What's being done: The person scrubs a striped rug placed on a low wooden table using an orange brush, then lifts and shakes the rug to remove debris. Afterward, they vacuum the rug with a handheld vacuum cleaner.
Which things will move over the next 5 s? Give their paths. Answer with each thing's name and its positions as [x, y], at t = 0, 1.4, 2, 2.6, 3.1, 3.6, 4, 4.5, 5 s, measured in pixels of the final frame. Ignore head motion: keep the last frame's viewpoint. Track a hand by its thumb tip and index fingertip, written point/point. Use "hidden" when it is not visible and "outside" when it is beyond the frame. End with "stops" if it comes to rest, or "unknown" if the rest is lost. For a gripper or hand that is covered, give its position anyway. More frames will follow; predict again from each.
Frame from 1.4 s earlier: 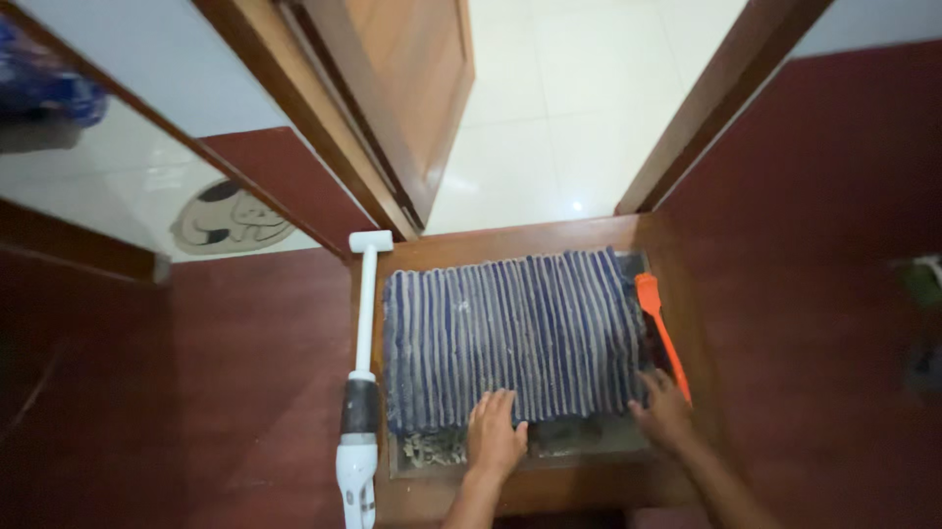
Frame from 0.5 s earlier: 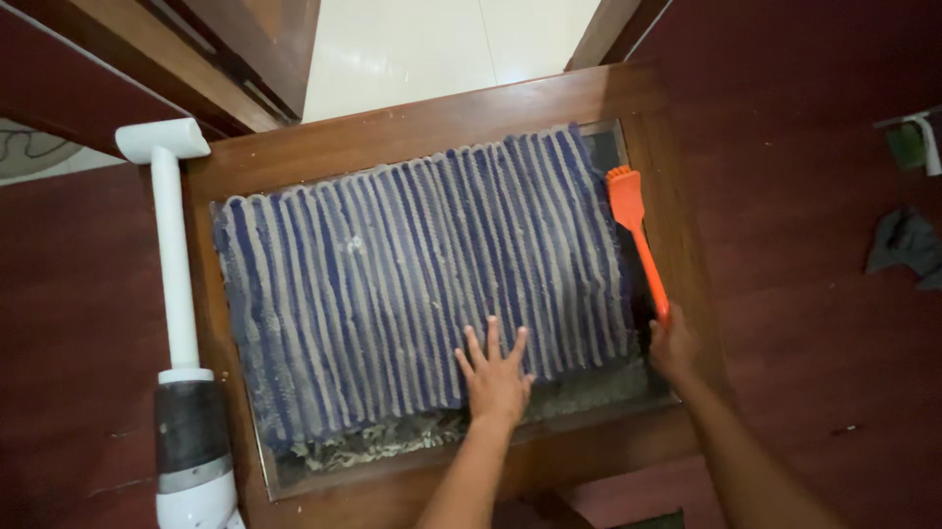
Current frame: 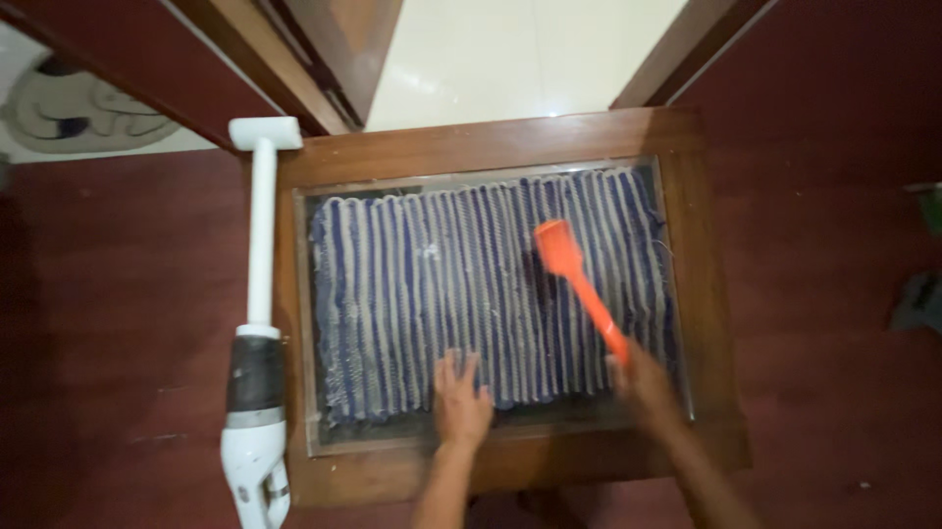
blue and grey striped rug: [490, 294] [496, 296] [499, 291] [511, 297] [500, 292] stops
orange long-handled brush: [586, 297] [376, 273] [429, 264] [482, 261] [571, 227] [643, 210] [748, 202] [731, 230] [605, 316]
left hand: [484, 388]/[473, 353] [396, 375]/[381, 342] [419, 357]/[402, 319] [496, 349]/[478, 309] [505, 350]/[486, 309] [534, 356]/[515, 304] stops
right hand: [611, 354]/[615, 339] [449, 290]/[448, 279] [499, 294]/[498, 275] [546, 298]/[542, 276] [614, 277]/[615, 265] [666, 268]/[669, 272] [722, 251]/[734, 255] [731, 289]/[739, 299] [630, 378]/[636, 381]

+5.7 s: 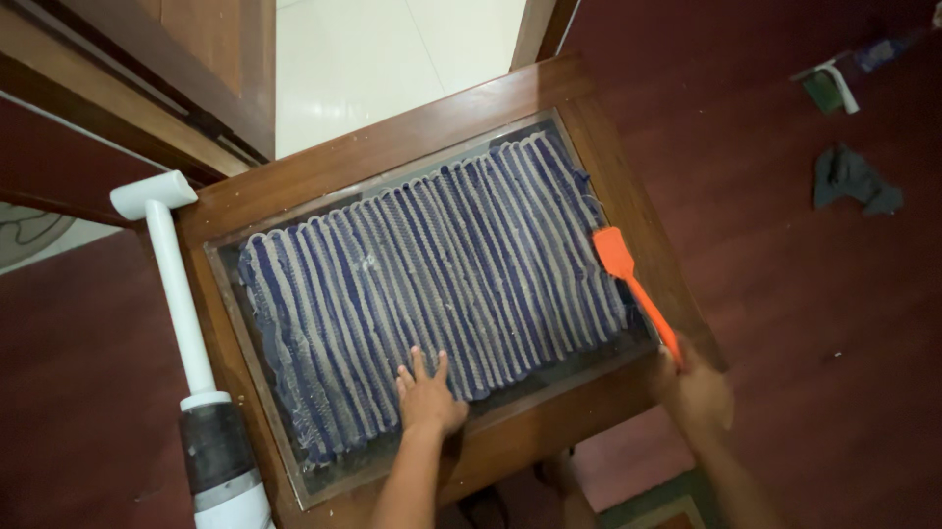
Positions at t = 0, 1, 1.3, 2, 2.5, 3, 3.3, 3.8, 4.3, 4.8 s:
blue and grey striped rug: [433, 294] [428, 296] [432, 292] [437, 291] [435, 288] [440, 289] [444, 283] [453, 295] stops
orange long-handled brush: [645, 303] [661, 336] [689, 334] [659, 332] [698, 315] [584, 334] [568, 364] [581, 412] [548, 355] [484, 440]
left hand: [460, 406]/[439, 351] [513, 406]/[499, 354] [516, 407]/[498, 355] [521, 404]/[500, 355] [520, 404]/[500, 357] [514, 407]/[499, 362] [454, 440]/[435, 397] [447, 464]/[427, 415] [432, 462]/[406, 419] [393, 485]/[368, 439]
right hand: [654, 355]/[663, 369] [684, 394]/[682, 391] [701, 380]/[706, 383] [692, 385]/[700, 368] [708, 375]/[713, 370] [632, 369]/[631, 345] [625, 394]/[619, 372] [636, 417]/[631, 394] [600, 390]/[597, 368] [539, 450]/[532, 425]

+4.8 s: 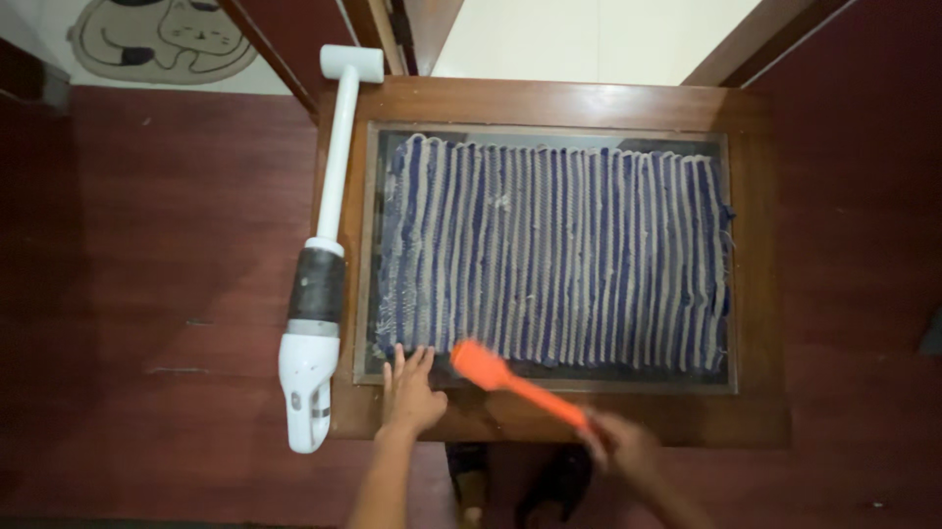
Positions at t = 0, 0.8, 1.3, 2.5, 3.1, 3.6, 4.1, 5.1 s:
blue and grey striped rug: [556, 256] [558, 249] [557, 255] [540, 246] [549, 242] stops
orange long-handled brush: [533, 394] [571, 266] [515, 263] [460, 295] [464, 278] [513, 240] [580, 183] [742, 153]
left hand: [436, 395]/[428, 347] [406, 389]/[392, 348] [408, 393]/[391, 346] [430, 358]/[410, 318] [436, 367]/[416, 323] [449, 337]/[424, 312] [516, 359]/[482, 313] [593, 327]/[570, 288]
right hand: [583, 424]/[584, 401] [599, 317]/[611, 303] [548, 318]/[554, 295] [500, 293]/[494, 278] [504, 267]/[499, 255] [569, 257]/[561, 241] [626, 210]/[633, 197] [755, 204]/[758, 193]

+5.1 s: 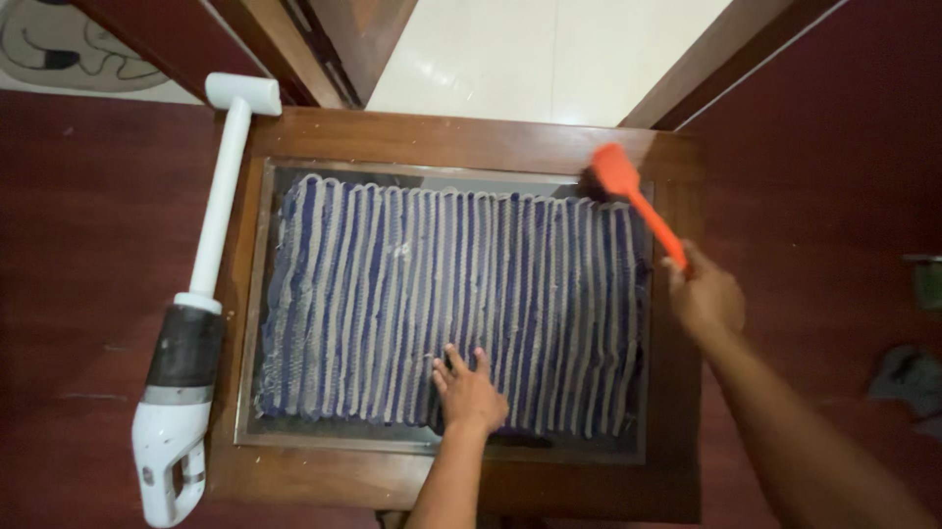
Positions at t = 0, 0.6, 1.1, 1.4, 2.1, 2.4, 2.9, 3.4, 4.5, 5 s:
orange long-handled brush: [651, 217] [657, 258] [417, 354] [327, 506] [402, 398] [426, 495] [559, 504] [654, 475] [638, 339] [638, 339]
left hand: [494, 394]/[475, 348] [494, 407]/[470, 353] [400, 474]/[386, 436] [341, 514]/[324, 479] outside/[311, 492] [356, 488]/[349, 447] [441, 451]/[434, 405] [490, 435]/[478, 391] [418, 402]/[404, 370] [346, 362]/[287, 333]
right hand: [659, 274]/[667, 260] [686, 311]/[699, 291] [477, 375]/[480, 349] [421, 483]/[414, 449] [483, 420]/[485, 390] [505, 503]/[504, 474] [604, 522]/[610, 500] [645, 514]/[650, 498] [627, 381]/[642, 365] [603, 365]/[653, 349]

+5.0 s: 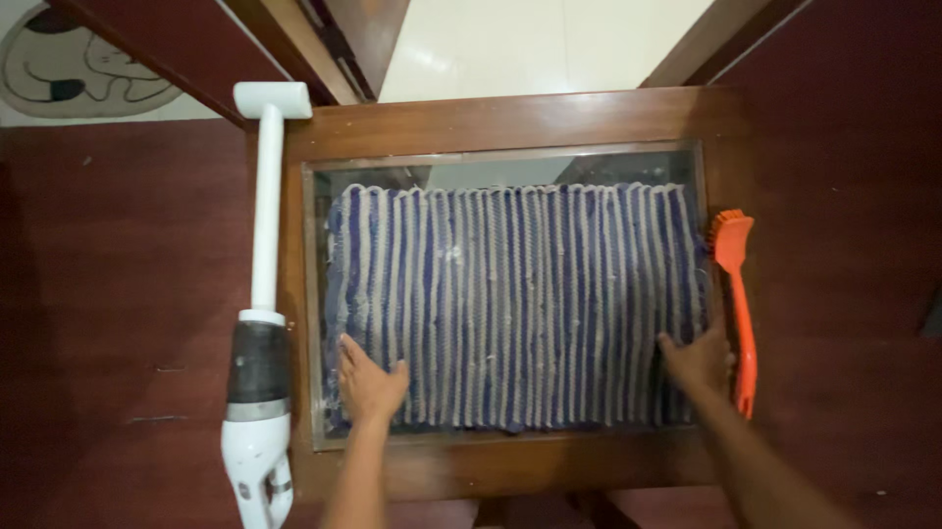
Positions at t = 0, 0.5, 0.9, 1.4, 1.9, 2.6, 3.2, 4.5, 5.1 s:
blue and grey striped rug: [512, 309] [504, 318] [511, 333] [261, 506] hidden outside hidden outside outside
left hand: [398, 362]/[336, 339] [377, 344]/[361, 339] [345, 348]/[324, 331] outside unknown
right hand: [662, 338]/[715, 316] [643, 336]/[652, 322] [649, 325]/[654, 310] [586, 319]/[582, 297] [128, 419]/[153, 335] outside unknown

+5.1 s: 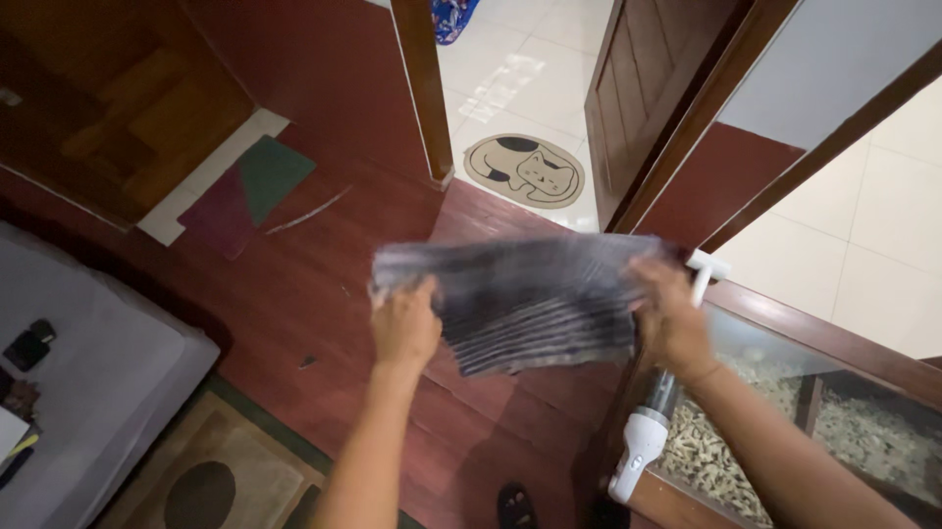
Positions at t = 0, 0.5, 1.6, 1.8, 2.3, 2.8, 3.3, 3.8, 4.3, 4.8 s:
blue and grey striped rug: [530, 298] [546, 349] [491, 320] [506, 314] [536, 276] [472, 325] [494, 307] [540, 294] [509, 250] [472, 259]
left hand: [423, 307]/[435, 293] [458, 306]/[460, 291] [542, 199]/[528, 193] [553, 200]/[547, 194] [566, 190]/[561, 180] [470, 204]/[461, 187] [457, 312]/[443, 300] [599, 186]/[576, 192] [541, 108]/[544, 120] [502, 98]/[511, 109]
right hand: [643, 295]/[637, 271] [652, 251]/[650, 260] [586, 200]/[593, 145] [481, 272]/[483, 237] [519, 250]/[534, 201] [518, 255]/[532, 216] [552, 190]/[550, 184] [475, 318]/[493, 279] [519, 222]/[546, 164] [522, 285]/[522, 263]

